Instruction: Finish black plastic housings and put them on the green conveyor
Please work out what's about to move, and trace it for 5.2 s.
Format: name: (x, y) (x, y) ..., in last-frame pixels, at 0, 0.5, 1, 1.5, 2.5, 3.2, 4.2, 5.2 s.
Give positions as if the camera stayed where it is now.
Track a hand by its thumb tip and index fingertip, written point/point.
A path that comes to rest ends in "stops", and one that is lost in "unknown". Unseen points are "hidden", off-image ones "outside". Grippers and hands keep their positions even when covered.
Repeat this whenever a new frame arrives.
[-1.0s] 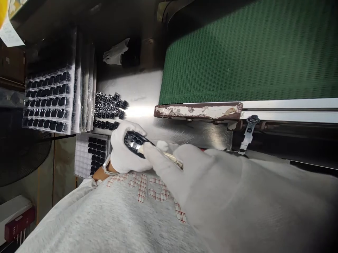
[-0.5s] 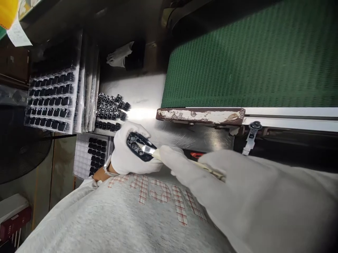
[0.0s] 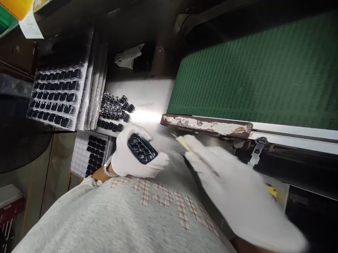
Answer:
black plastic housing: (142, 148) (145, 152) (141, 141) (154, 146) (148, 155) (147, 163) (148, 162) (159, 146)
left hand: (174, 158)/(146, 139) (173, 169)/(149, 139) (162, 152)/(143, 132) (155, 153)/(158, 137) (170, 184)/(157, 141) (171, 181)/(144, 159) (170, 187)/(147, 156) (160, 145)/(158, 139)
right hand: (185, 155)/(174, 135) (176, 141)/(173, 136) unknown

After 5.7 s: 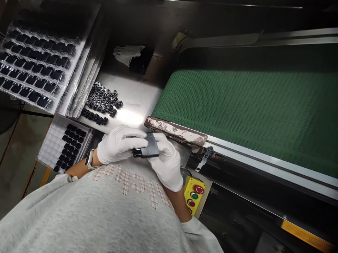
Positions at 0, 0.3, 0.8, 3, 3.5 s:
black plastic housing: (147, 146) (144, 144) (124, 133) (175, 148) (155, 137)
left hand: (142, 144)/(146, 144) (142, 144)/(140, 149) (124, 135)/(122, 132) (204, 176)/(200, 137) (174, 151)/(163, 122)
right hand: (146, 150)/(147, 152) (149, 138)/(144, 145) (138, 133)/(136, 139) (155, 155)/(182, 134) (168, 151)/(166, 141)

